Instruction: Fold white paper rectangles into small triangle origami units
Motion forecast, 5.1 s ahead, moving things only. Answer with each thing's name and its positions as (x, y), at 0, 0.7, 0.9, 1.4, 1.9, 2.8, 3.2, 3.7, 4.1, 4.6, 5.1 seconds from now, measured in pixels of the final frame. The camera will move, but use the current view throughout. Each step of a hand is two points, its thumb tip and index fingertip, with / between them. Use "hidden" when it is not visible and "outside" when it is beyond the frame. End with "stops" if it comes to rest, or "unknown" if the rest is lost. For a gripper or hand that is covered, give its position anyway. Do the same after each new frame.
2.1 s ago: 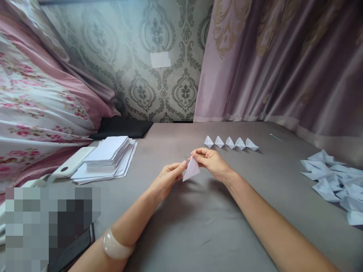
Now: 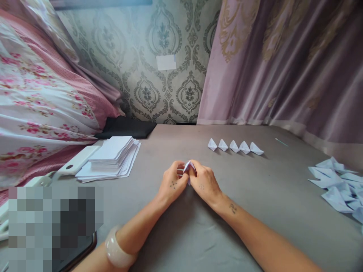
folded white origami paper: (188, 168) (186, 166) (188, 167) (187, 168) (185, 167) (190, 176) (193, 182) stops
left hand: (188, 172)/(189, 167) (190, 169)/(191, 164) (190, 174)/(192, 163) (189, 170)/(192, 163) (185, 168)/(189, 163) (189, 167)/(188, 171) (192, 172)/(189, 179) (192, 176)/(192, 178) (190, 177)/(193, 178) (189, 181)/(196, 184) (181, 189)/(192, 186)
right hand: (192, 168)/(187, 163) (191, 168)/(188, 162) (193, 167)/(188, 163) (194, 166)/(188, 156) (195, 169)/(184, 157) (190, 163)/(189, 167) (194, 173)/(192, 176) (202, 176)/(199, 177) (200, 178)/(193, 178) (206, 183)/(196, 182) (204, 189)/(196, 188)

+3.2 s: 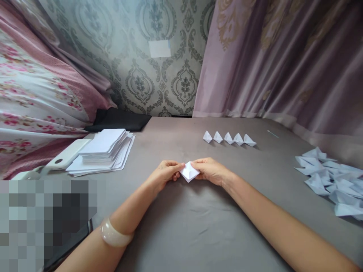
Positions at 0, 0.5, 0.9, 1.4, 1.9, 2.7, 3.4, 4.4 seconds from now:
left hand: (188, 163)/(185, 170) (188, 167)/(188, 169) (186, 168)/(189, 169) (185, 172)/(192, 174) (177, 179)/(188, 176) (188, 177)/(188, 175) (186, 172)/(184, 176) (184, 169)/(184, 172)
right hand: (189, 164)/(188, 167) (198, 167)/(195, 168) (196, 169)/(189, 169) (202, 173)/(191, 172) (200, 179)/(192, 178) (205, 178)/(193, 174) (200, 173)/(197, 175) (200, 167)/(198, 172)

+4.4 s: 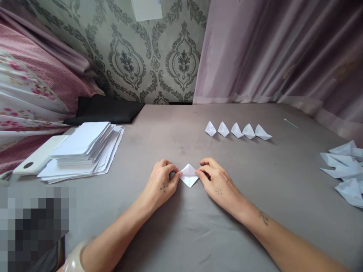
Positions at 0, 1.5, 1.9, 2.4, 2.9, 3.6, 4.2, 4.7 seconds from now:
left hand: (180, 173)/(180, 176) (181, 170)/(177, 176) (183, 171)/(190, 173) (184, 172)/(191, 174) (183, 171)/(193, 173) (173, 172)/(176, 174) (180, 172)/(176, 176) (184, 172)/(179, 175)
right hand: (200, 171)/(197, 177) (198, 171)/(199, 177) (200, 169)/(202, 180) (200, 173)/(202, 180) (204, 176)/(189, 170) (198, 187)/(186, 176) (200, 187)/(186, 179) (194, 172)/(192, 167)

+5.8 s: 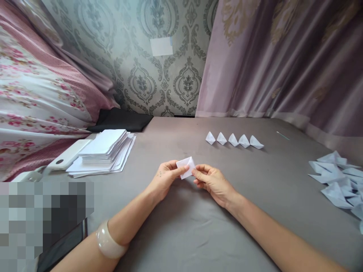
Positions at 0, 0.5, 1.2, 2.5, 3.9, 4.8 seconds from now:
left hand: (189, 166)/(189, 170) (190, 166)/(190, 166) (186, 171)/(188, 174) (184, 171)/(181, 176) (184, 175)/(193, 175) (173, 172)/(185, 169)
right hand: (192, 170)/(193, 171) (193, 167)/(193, 169) (201, 171)/(196, 174) (197, 170)/(199, 177) (208, 176)/(197, 175) (198, 182)/(187, 174)

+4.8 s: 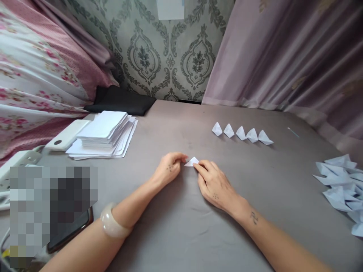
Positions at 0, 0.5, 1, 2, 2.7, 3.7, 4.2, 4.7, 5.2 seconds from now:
folded white origami paper: (193, 162) (191, 162) (194, 162) (193, 164) (194, 166) (198, 158) (195, 152) (196, 153) (196, 157)
left hand: (177, 162)/(189, 160) (172, 159)/(182, 155) (184, 168)/(193, 169) (187, 172)/(192, 174) (196, 163)/(194, 161) (197, 158)/(195, 160) (194, 155)/(191, 155) (196, 157)/(193, 156) (197, 157)/(194, 157)
right hand: (202, 175)/(191, 166) (191, 176)/(184, 166) (206, 174)/(193, 165) (197, 165)/(193, 166) (196, 165)/(195, 163) (201, 158)/(198, 160) (202, 158)/(200, 154) (206, 160)/(199, 149) (204, 161)/(196, 152)

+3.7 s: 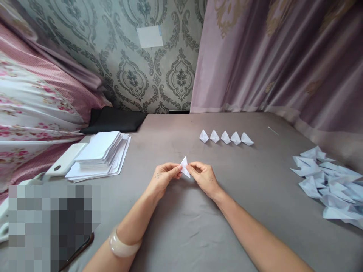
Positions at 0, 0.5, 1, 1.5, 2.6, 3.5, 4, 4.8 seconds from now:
folded white origami paper: (185, 167) (182, 162) (183, 163) (183, 166) (189, 169) (188, 170) (191, 178) (185, 165)
left hand: (183, 167)/(183, 168) (181, 165)/(179, 164) (182, 166)/(181, 165) (183, 166)/(183, 166) (188, 170)/(186, 171) (186, 169)/(188, 174) (189, 179)/(189, 183) (185, 167)/(179, 163)
right hand: (186, 166)/(185, 169) (188, 167)/(187, 162) (191, 168)/(184, 159) (190, 169)/(183, 162) (189, 165)/(188, 168) (191, 170)/(187, 172) (193, 176)/(191, 181) (189, 164)/(192, 162)

